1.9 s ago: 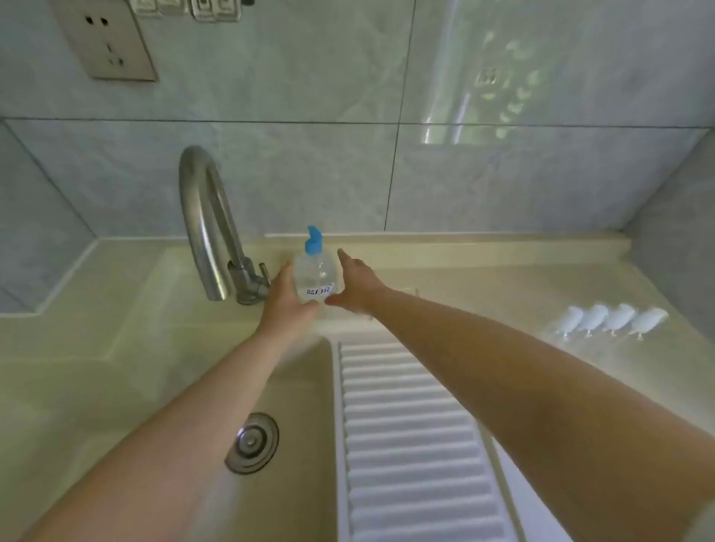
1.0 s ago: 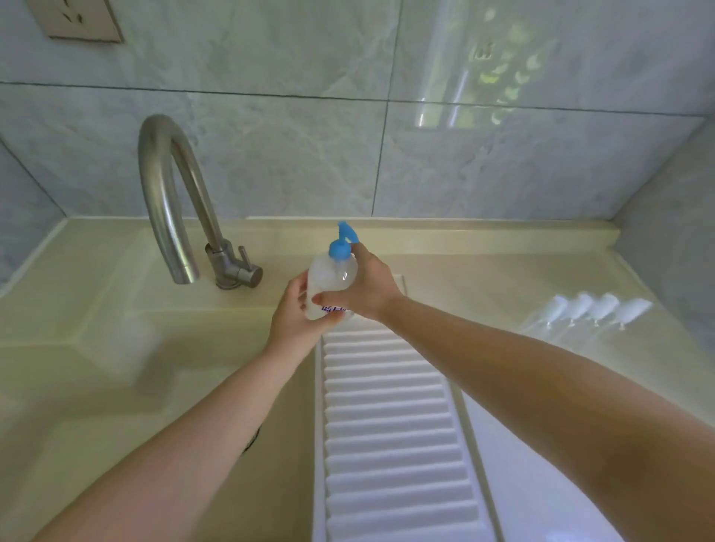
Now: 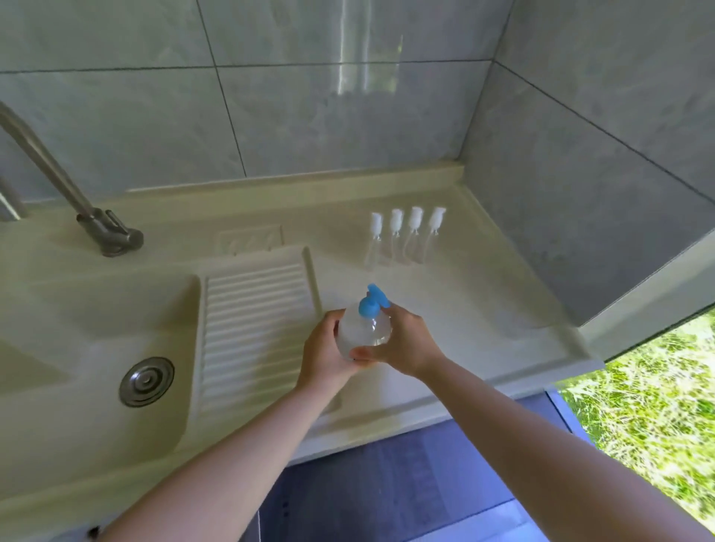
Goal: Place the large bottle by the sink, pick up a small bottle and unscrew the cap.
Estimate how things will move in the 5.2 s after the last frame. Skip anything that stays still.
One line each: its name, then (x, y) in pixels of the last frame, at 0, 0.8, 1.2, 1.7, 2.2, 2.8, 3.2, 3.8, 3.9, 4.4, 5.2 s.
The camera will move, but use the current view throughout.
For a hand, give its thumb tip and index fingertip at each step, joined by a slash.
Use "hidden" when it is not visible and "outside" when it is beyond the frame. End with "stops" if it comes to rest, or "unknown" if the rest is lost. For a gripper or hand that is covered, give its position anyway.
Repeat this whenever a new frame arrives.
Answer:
large clear bottle with blue pump: (364, 327) (379, 319) stops
small clear bottle: (372, 253) (372, 253) (372, 253) (368, 252) (414, 214) (419, 290) (418, 295) (416, 291) (415, 291) (412, 293) (371, 323)
white pump cap with tube: (375, 225) (375, 225) (375, 225) (406, 208) (463, 178) (454, 257) (451, 260) (458, 252) (455, 254) (453, 255) (515, 245)
left hand: (377, 360)/(355, 322) (306, 312)/(317, 292) (354, 251)/(356, 243) (347, 254)/(350, 243) (439, 220)/(408, 200) (454, 296)/(432, 295) (449, 300)/(429, 300) (447, 298)/(424, 297) (445, 297)/(421, 297) (443, 299)/(416, 298) (398, 324)/(383, 321)
right hand: (351, 353)/(366, 301) (401, 284)/(394, 271) (381, 226)/(374, 191) (364, 223)/(365, 210) (437, 177)/(441, 184) (446, 257)/(437, 236) (450, 264)/(443, 231) (435, 259)/(443, 232) (430, 265)/(440, 235) (427, 267)/(433, 232) (500, 243)/(506, 235)

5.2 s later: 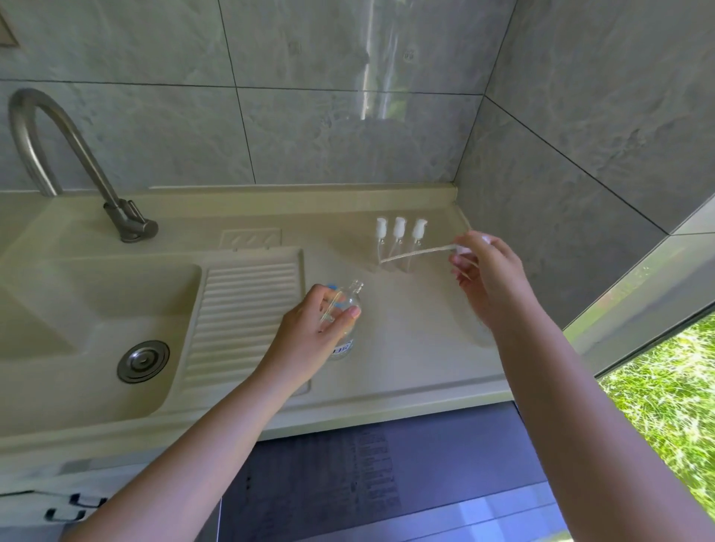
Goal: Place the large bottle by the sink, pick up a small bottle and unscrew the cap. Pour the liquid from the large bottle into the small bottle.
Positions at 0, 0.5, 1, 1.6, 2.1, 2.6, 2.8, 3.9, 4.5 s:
large clear bottle with blue pump: (340, 332) (340, 332) (340, 332) (340, 332) (334, 326) (338, 320) (343, 317) (349, 332) (350, 333)
small clear bottle: (338, 310) (328, 320) (321, 320) (306, 327) (303, 352) (309, 331) (313, 321) stops
white pump cap with tube: (465, 247) (406, 319) (398, 328) (401, 327) (399, 331) stops
left hand: (355, 306)/(345, 304) (346, 323)/(335, 315) (341, 324)/(331, 314) (327, 327)/(316, 321) (306, 323)/(307, 329) (312, 309)/(314, 311) (317, 301)/(319, 305) (330, 331)/(327, 314) (330, 325)/(326, 304)
right hand: (455, 246)/(461, 239) (401, 321)/(412, 319) (391, 331)/(400, 328) (390, 329)/(400, 322) (355, 296)/(330, 269) (356, 288)/(338, 275) (358, 290)/(345, 273) (342, 263)/(343, 289) (345, 276)/(348, 297)

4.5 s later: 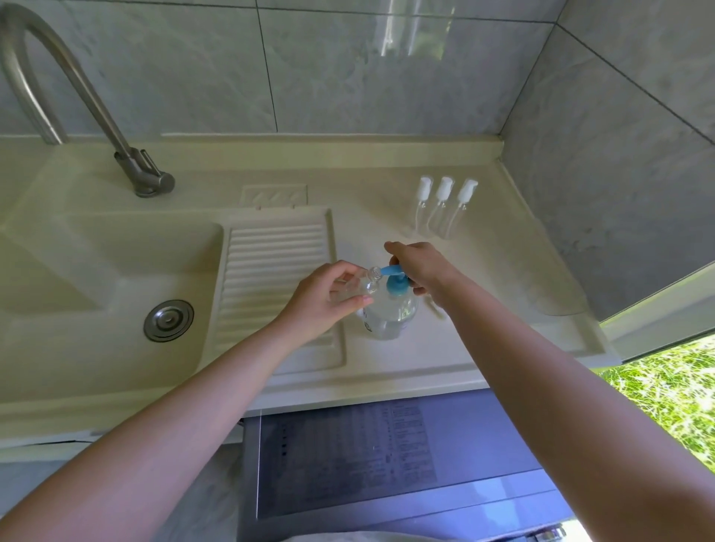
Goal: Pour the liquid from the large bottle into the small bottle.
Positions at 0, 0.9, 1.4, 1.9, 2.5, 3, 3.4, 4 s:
right hand: (388, 245)/(391, 269) (389, 252)/(392, 270) (392, 255)/(393, 272) (394, 256)/(391, 273) (390, 252)/(390, 273) (392, 260)/(390, 276) (390, 253)/(389, 273) (392, 254)/(388, 277)

